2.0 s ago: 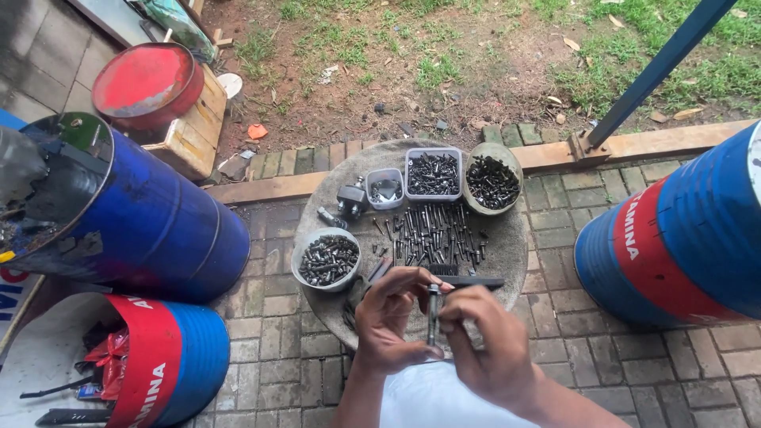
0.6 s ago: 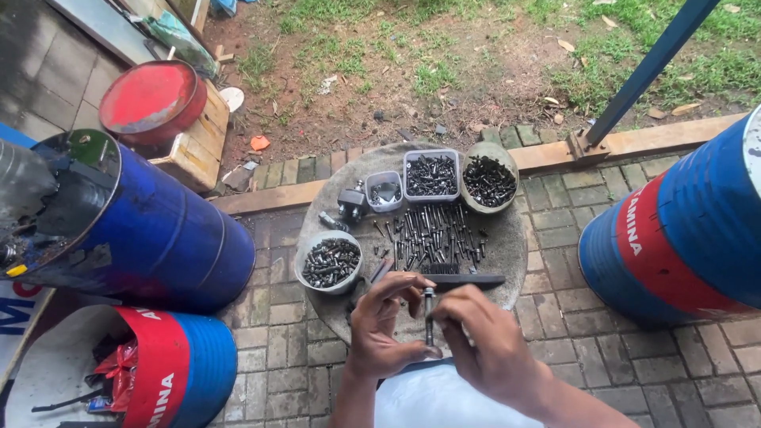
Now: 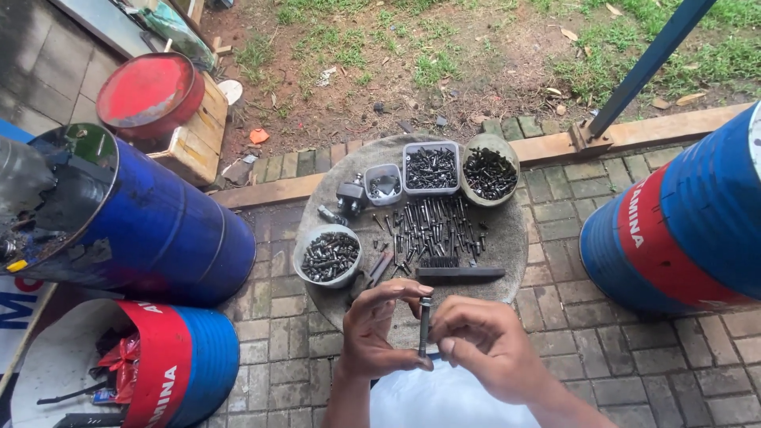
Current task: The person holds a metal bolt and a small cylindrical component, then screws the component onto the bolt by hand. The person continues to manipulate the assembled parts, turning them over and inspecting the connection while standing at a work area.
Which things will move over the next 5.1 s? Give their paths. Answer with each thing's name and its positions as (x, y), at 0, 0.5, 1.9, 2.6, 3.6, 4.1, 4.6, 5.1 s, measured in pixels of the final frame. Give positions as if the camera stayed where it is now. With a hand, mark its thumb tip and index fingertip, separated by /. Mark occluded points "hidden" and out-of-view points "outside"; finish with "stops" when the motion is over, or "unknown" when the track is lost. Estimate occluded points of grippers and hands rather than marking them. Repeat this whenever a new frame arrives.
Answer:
long metal bolt: (423, 327) (432, 319) (430, 300) (432, 307) (424, 303) (427, 304) (428, 304) (419, 310)
small dark metal component: hidden (423, 325) hidden hidden hidden hidden hidden (441, 295)
left hand: (429, 369)/(401, 292) (438, 357)/(411, 291) (434, 334)/(423, 279) (434, 343)/(421, 272) (423, 341)/(413, 270) (427, 345)/(416, 272) (430, 345)/(419, 274) (411, 350)/(410, 279)
right hand: (437, 340)/(433, 347) (429, 340)/(437, 351) (446, 296)/(441, 293) (446, 301)/(442, 294) (442, 308)/(440, 304) (443, 297)/(442, 292) (445, 291)/(444, 286) (445, 304)/(449, 292)

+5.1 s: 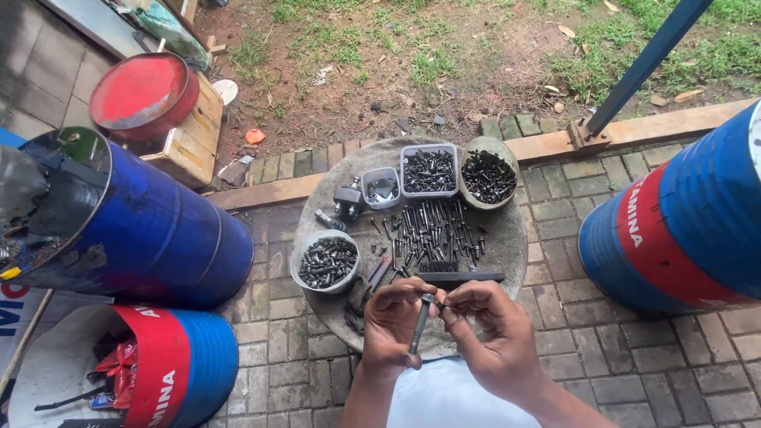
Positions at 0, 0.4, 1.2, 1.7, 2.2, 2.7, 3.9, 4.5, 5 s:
long metal bolt: (420, 323) (434, 322) (438, 339) (433, 339) (427, 337) (427, 335) (423, 337) (431, 336) (430, 342)
small dark metal component: (441, 307) (429, 331) (453, 327) (444, 343) hidden hidden hidden hidden hidden
left hand: (412, 365)/(410, 291) (438, 364)/(421, 298) (442, 378)/(419, 313) (437, 378)/(412, 322) (430, 377)/(403, 318) (428, 377)/(402, 321) (419, 378)/(408, 330) (433, 375)/(407, 319) (434, 376)/(411, 329)
right hand: (445, 316)/(449, 303) (426, 341)/(444, 350) (448, 333)/(449, 322) (443, 346)/(440, 340) (439, 346)/(434, 340) (439, 330)/(440, 323) (436, 344)/(436, 338) (441, 332)/(436, 326) (439, 331)/(429, 327)

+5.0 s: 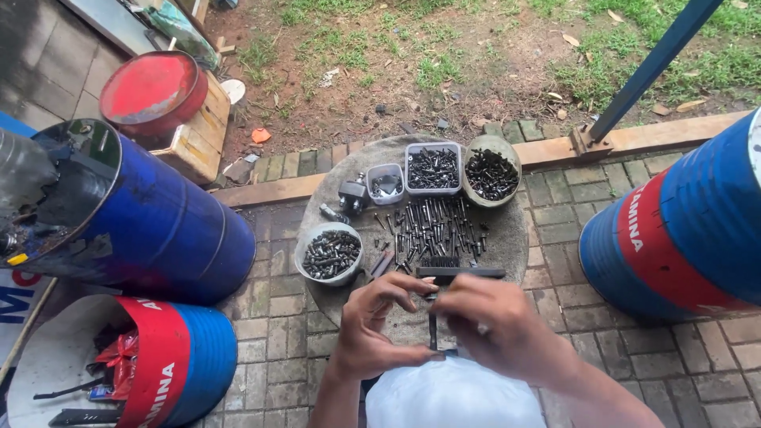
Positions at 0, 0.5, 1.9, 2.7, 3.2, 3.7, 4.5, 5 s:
long metal bolt: (433, 323) (433, 321) (434, 320) (435, 307) (441, 299) (448, 294) (447, 311) (403, 308)
small dark metal component: hidden hidden (448, 312) hidden hidden hidden (465, 300) (419, 303)
left hand: (436, 357)/(415, 311) (438, 349)/(414, 312) (435, 358)/(415, 301) (438, 345)/(414, 294) (443, 333)/(422, 287) (447, 323)/(428, 281) (448, 344)/(429, 287) (410, 337)/(393, 288)
right hand: (441, 314)/(432, 310) (441, 334)/(435, 331) (446, 319)/(443, 308) (442, 308)/(441, 294) (456, 289)/(444, 281) (460, 286)/(455, 278) (488, 304)/(472, 299) (425, 308)/(418, 296)

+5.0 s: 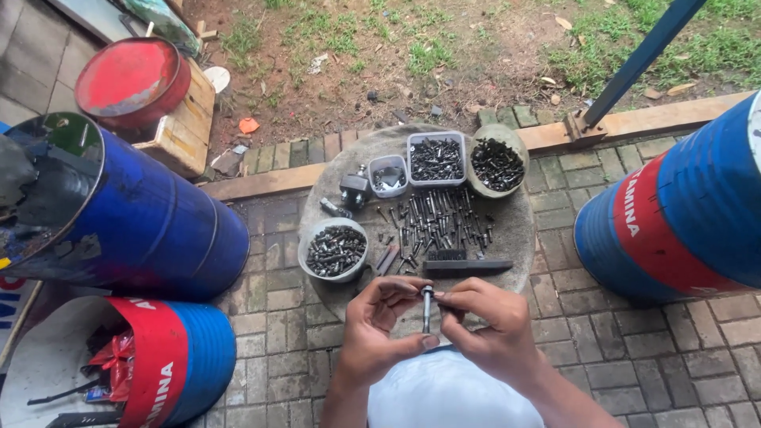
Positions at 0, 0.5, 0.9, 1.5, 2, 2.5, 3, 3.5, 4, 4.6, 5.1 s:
long metal bolt: (427, 311) (383, 267) (362, 265) (382, 286) (365, 303) (374, 295) (379, 301) (381, 313) (383, 319) (390, 321) (391, 323)
small dark metal component: (441, 304) (400, 287) (413, 284) (425, 281) (401, 285) (387, 286) (393, 288) hidden hidden hidden hidden
left hand: (435, 342)/(414, 290) (386, 289)/(373, 263) (370, 277)/(354, 258) (388, 315)/(372, 270) (369, 336)/(359, 283) (381, 322)/(372, 277) (387, 333)/(371, 285) (394, 337)/(373, 295) (382, 339)/(383, 289) (388, 347)/(393, 289) (390, 349)/(393, 293)
right hand: (448, 309)/(440, 298) (404, 288)/(400, 282) (431, 294)/(425, 289) (427, 287)/(427, 294) (401, 296)/(400, 280) (385, 293)/(388, 285) (397, 292)/(399, 297) (393, 305)/(391, 300) (392, 311)/(392, 315) (397, 338)/(393, 324) (396, 340)/(391, 324)

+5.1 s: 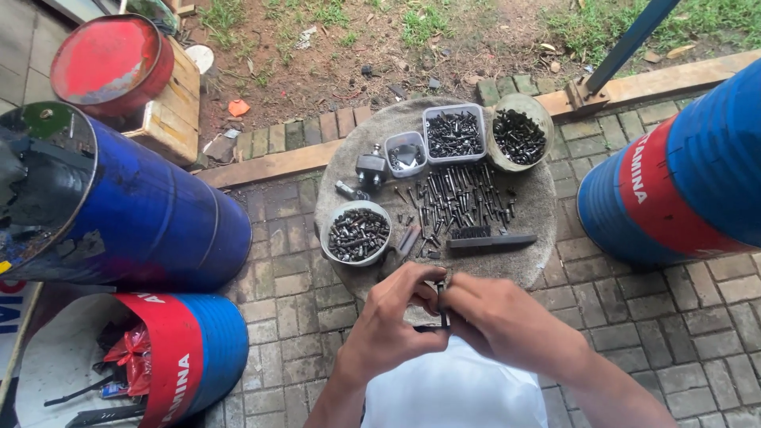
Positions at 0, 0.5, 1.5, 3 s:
long metal bolt: (442, 304) (440, 307) (442, 305) (427, 290)
left hand: (442, 329)/(443, 274) (443, 331)/(442, 276) (455, 337)/(437, 290) (434, 299)/(431, 282)
right hand: (444, 320)/(438, 305) (458, 296)/(455, 291) (438, 291)/(440, 293) (435, 288)/(440, 286)

